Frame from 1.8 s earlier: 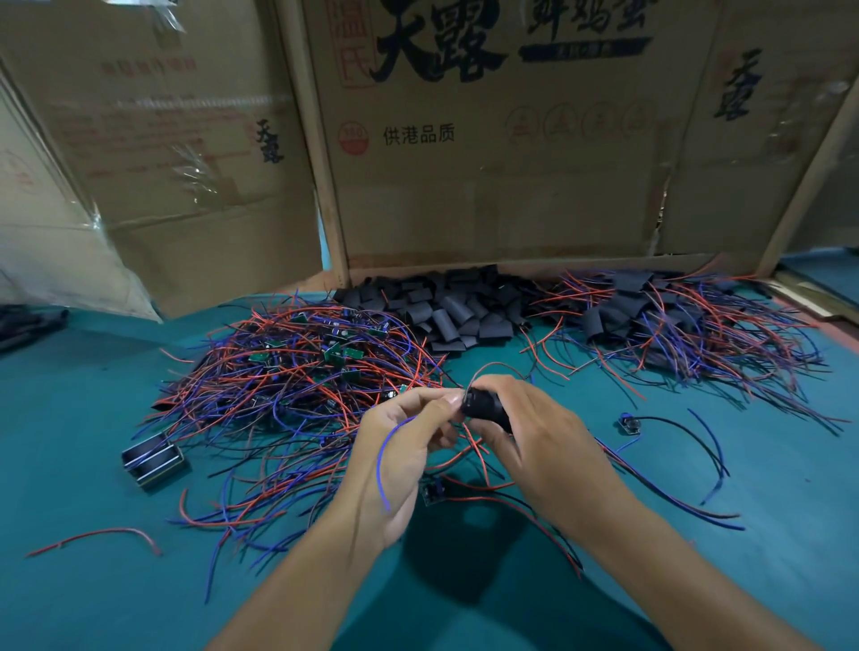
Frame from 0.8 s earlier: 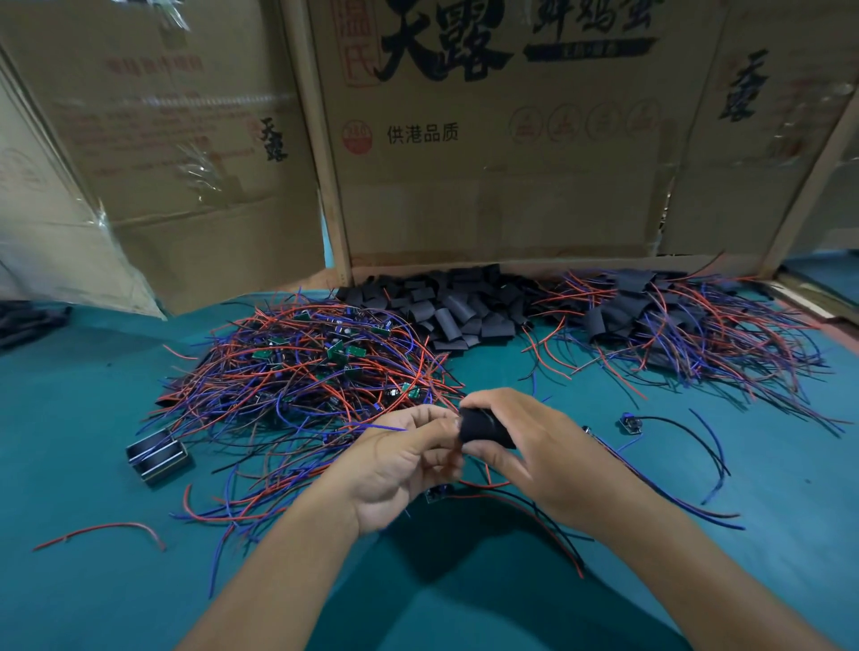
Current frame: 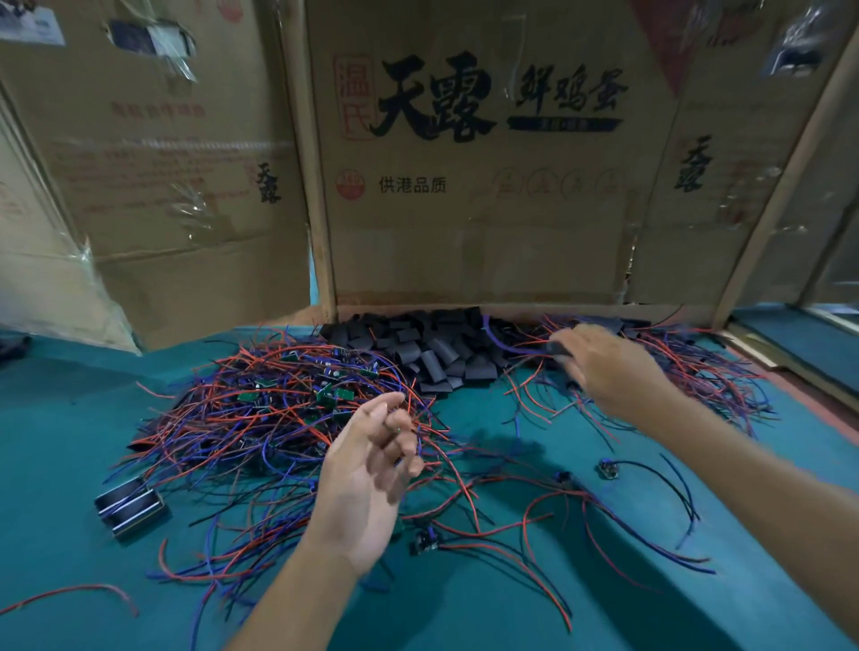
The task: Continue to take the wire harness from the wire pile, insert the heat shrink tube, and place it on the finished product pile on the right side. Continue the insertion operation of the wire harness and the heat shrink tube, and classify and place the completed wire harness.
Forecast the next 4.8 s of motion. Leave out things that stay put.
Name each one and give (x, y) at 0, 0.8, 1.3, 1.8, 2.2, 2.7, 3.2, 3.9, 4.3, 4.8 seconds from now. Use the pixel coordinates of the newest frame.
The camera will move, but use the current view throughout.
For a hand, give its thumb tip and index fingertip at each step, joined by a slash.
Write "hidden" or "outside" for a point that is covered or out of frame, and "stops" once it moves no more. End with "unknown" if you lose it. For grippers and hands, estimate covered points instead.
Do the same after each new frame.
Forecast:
black heat shrink tube: hidden hidden (469, 393) (514, 429) (520, 434) (520, 437) (518, 439) (515, 441) (520, 442) (503, 441)
small circuit board with colored wires: hidden hidden hidden hidden hidden hidden hidden hidden (373, 416) (389, 390)
left hand: (388, 411)/(408, 400) (422, 445)/(427, 449) (378, 428)/(380, 444) (379, 426)/(387, 428) (376, 482)/(373, 481) (393, 458)/(376, 469) (375, 444)/(345, 479) (393, 464)/(388, 419) (381, 418)/(390, 398) (385, 396)/(390, 378)
right hand: (560, 358)/(555, 346) (420, 356)/(449, 357) (456, 362)/(451, 392) (487, 418)/(503, 452) (499, 418)/(517, 455) (498, 421)/(516, 457) (495, 424)/(515, 460) (493, 426)/(517, 463) (492, 425)/(516, 462) (473, 433)/(472, 436)

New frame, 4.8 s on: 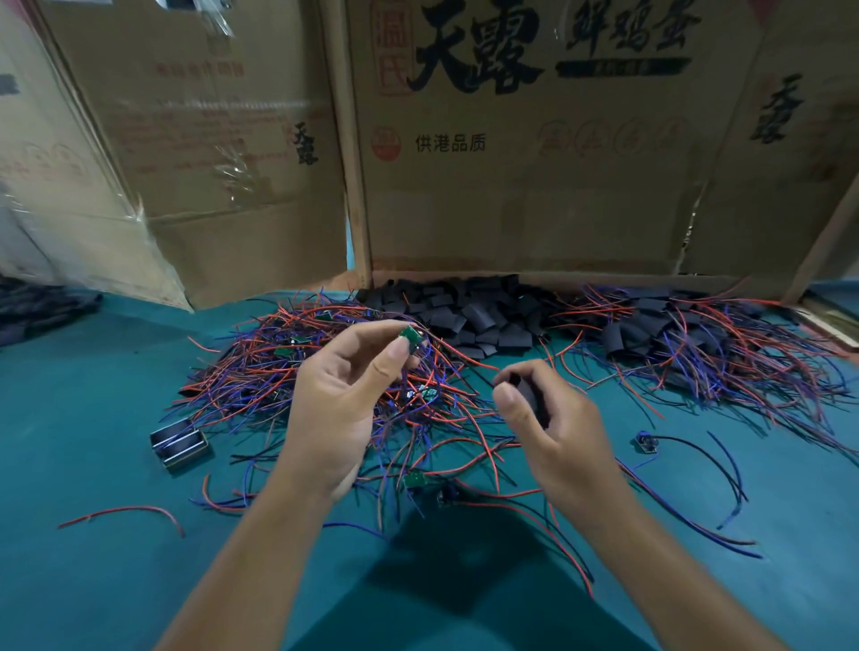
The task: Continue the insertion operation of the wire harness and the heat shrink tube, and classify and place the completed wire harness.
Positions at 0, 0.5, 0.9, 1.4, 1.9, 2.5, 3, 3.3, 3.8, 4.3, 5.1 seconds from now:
black heat shrink tube: (529, 399) (531, 398) (519, 410) (569, 380) (498, 442) (451, 454) (447, 458) (464, 424) (503, 402) (502, 406) (539, 386)
small circuit board with colored wires: (411, 340) (449, 384) (446, 401) (403, 343) (344, 317) (323, 310) (338, 316) (411, 343) (476, 391) (481, 398) (533, 384)
left hand: (407, 345)/(412, 328) (458, 396)/(458, 370) (462, 418)/(464, 366) (416, 355)/(409, 333) (342, 323)/(352, 311) (318, 313)/(333, 302) (334, 320)/(344, 305) (407, 353)/(412, 339) (477, 399)/(476, 381) (475, 402)/(471, 400) (416, 387)/(436, 390)
right hand: (496, 387)/(497, 394) (485, 394)/(498, 377) (482, 407)/(499, 414) (572, 344)/(540, 382) (472, 451)/(478, 442) (437, 476)/(432, 451) (437, 481)/(427, 448) (446, 445)/(449, 413) (468, 409)/(483, 387) (473, 422)/(485, 382) (531, 389)/(534, 383)

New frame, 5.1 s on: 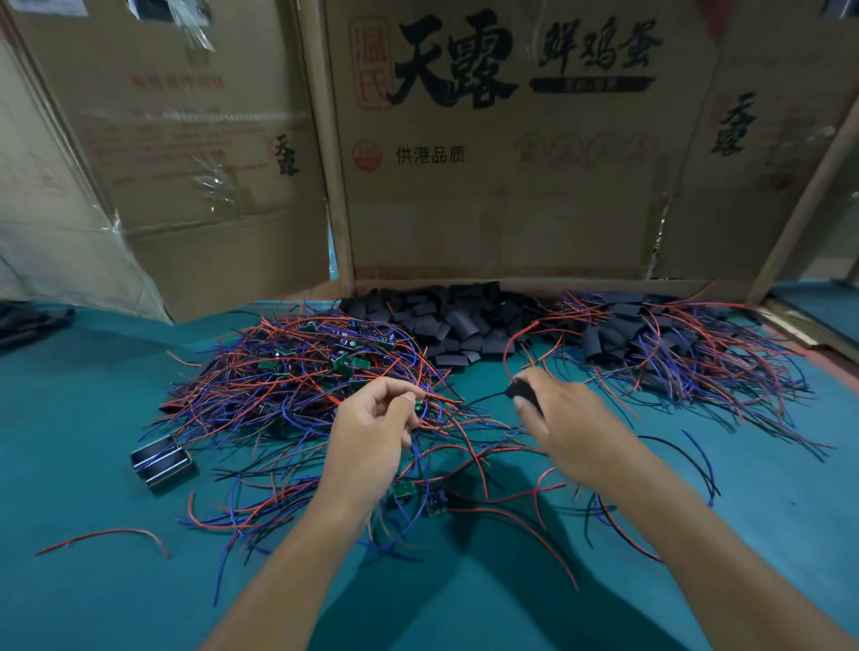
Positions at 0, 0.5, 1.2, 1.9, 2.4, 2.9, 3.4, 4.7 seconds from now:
black heat shrink tube: (522, 392) (582, 355) (655, 310) stops
black heat shrink tube: hidden hidden (501, 351) (537, 409) (539, 412) (539, 411) (533, 410) (393, 538)
small circuit board with colored wires: hidden hidden hidden hidden (341, 361) (327, 299) (381, 380) (315, 355)
left hand: (403, 397)/(423, 399) (386, 377)/(403, 380) (406, 429)/(406, 437) (333, 354)/(340, 354) (343, 372)/(334, 353) (337, 298)/(342, 290) (389, 364)/(407, 351) (296, 325)/(321, 325)
right hand: (514, 395)/(518, 389) (600, 272)/(621, 263) (500, 332)/(493, 351) (514, 407)/(519, 398) (517, 408)/(523, 399) (515, 407)/(521, 399) (509, 414)/(513, 397) (388, 550)/(358, 521)

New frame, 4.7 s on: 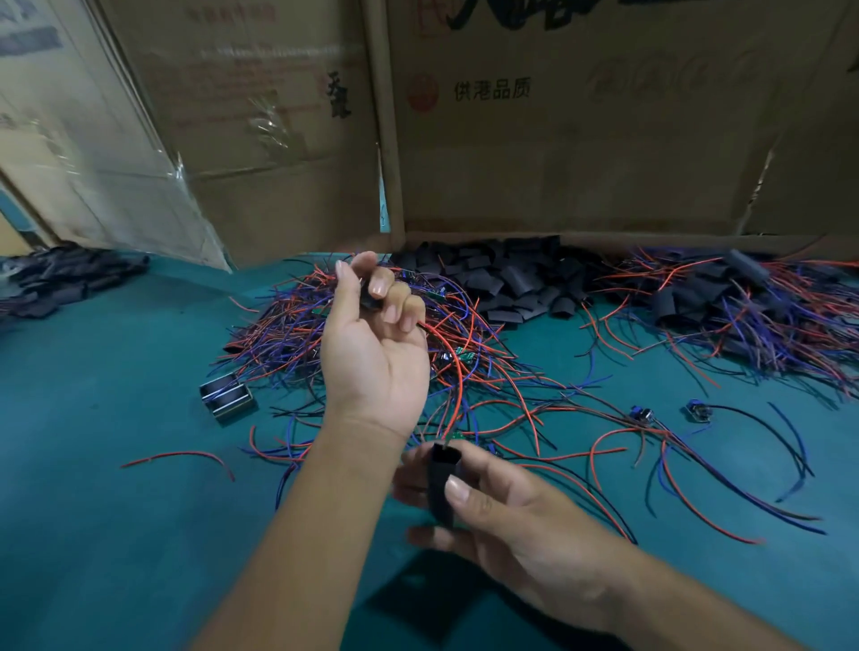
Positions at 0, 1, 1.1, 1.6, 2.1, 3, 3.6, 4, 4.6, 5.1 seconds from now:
black heat shrink tube: (443, 482) (507, 415) (535, 390) (566, 368) (572, 370) (570, 375) (579, 376) (730, 193) (719, 240) (719, 240)
small circuit board with colored wires: (368, 295) (463, 317) (483, 320) (532, 342) (544, 352) (549, 359) (569, 367) (725, 193) hidden hidden
left hand: (350, 263)/(374, 263) (465, 302)/(485, 279) (492, 312)/(501, 293) (545, 349)/(540, 331) (558, 365)/(543, 351) (544, 359)/(544, 360) (544, 362)/(544, 373) (480, 341)/(475, 360) (389, 323)/(387, 343) (530, 397)/(523, 360)
right hand: (438, 493)/(408, 463) (500, 407)/(479, 404) (513, 401)/(512, 380) (540, 382)/(549, 348) (548, 387)/(555, 346) (549, 385)/(549, 349) (569, 380)/(564, 379) (728, 200)/(752, 192) (563, 303)/(578, 301) (558, 383)/(553, 385)

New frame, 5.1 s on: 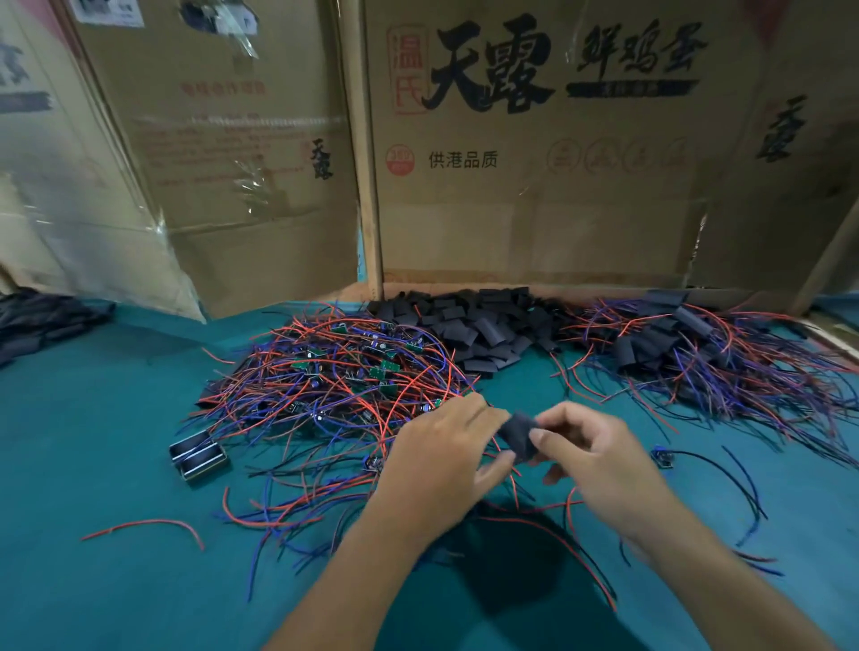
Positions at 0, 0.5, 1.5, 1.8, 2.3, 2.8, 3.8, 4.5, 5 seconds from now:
black heat shrink tube: (519, 435) (540, 444) (546, 441) (547, 443) (531, 438) (532, 440) (543, 431) (550, 425) (558, 427)
small circuit board with colored wires: hidden hidden (357, 300) (367, 310) (385, 345) (396, 352) (466, 378) (531, 414) (543, 417)
left hand: (509, 452)/(501, 415) (540, 465)/(536, 406) (370, 302)/(362, 291) (372, 309)/(375, 297) (401, 349)/(380, 331) (414, 354)/(391, 338) (479, 381)/(471, 363) (527, 416)/(539, 400) (536, 423)/(552, 417)
right hand: (534, 436)/(530, 438) (547, 434)/(534, 437) (545, 437)/(520, 434) (546, 436)/(522, 431) (515, 458)/(518, 438) (510, 451)/(520, 437) (527, 441)/(534, 414) (536, 437)/(535, 399) (538, 431)/(540, 408)

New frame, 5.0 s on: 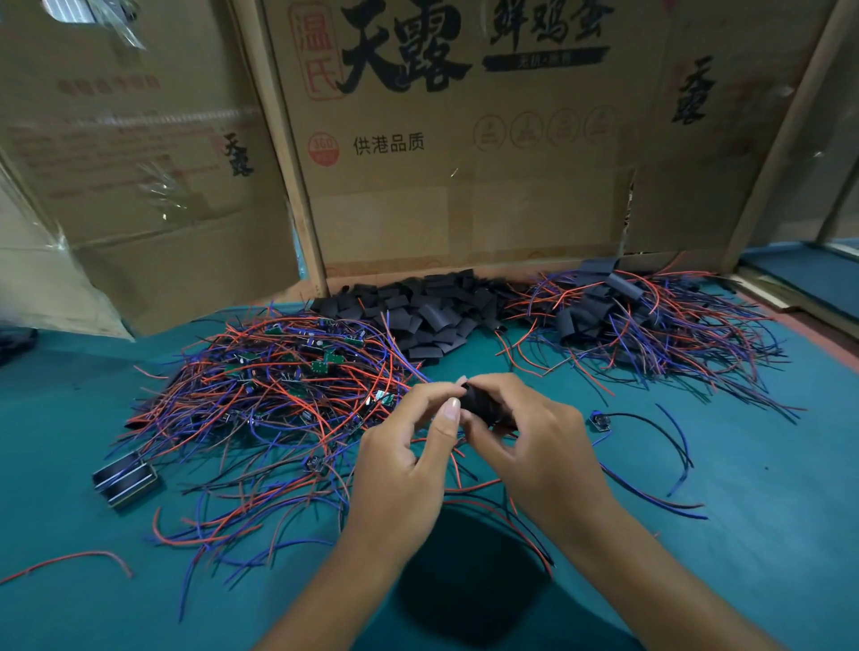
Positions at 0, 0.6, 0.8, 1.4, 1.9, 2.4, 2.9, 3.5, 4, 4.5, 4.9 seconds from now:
black heat shrink tube: (481, 404) (483, 371) (549, 262) hidden hidden hidden hidden hidden hidden hidden hidden
small circuit board with colored wires: (463, 396) (476, 368) (544, 261) hidden hidden hidden hidden hidden hidden hidden hidden
black heat shrink tube: hidden hidden hidden hidden (451, 328) (453, 439) (475, 404) (477, 406) (477, 408) (474, 414) (481, 403)
left hand: (454, 402)/(471, 395) (434, 396)/(444, 377) (390, 392)/(389, 380) (310, 383)/(305, 398) (341, 377)/(331, 379) (472, 470)/(457, 405) (326, 359)/(324, 348) (286, 378)/(306, 356) (298, 381)/(318, 351) (321, 378)/(316, 359) (310, 323)/(307, 312)
right hand: (461, 411)/(463, 387) (480, 380)/(475, 365) (550, 268)/(550, 255) (411, 348)/(440, 327) (443, 324)/(449, 331) (441, 427)/(451, 442) (476, 392)/(446, 402) (475, 391)/(448, 403) (473, 392)/(448, 409) (469, 397)/(445, 413) (477, 392)/(454, 401)

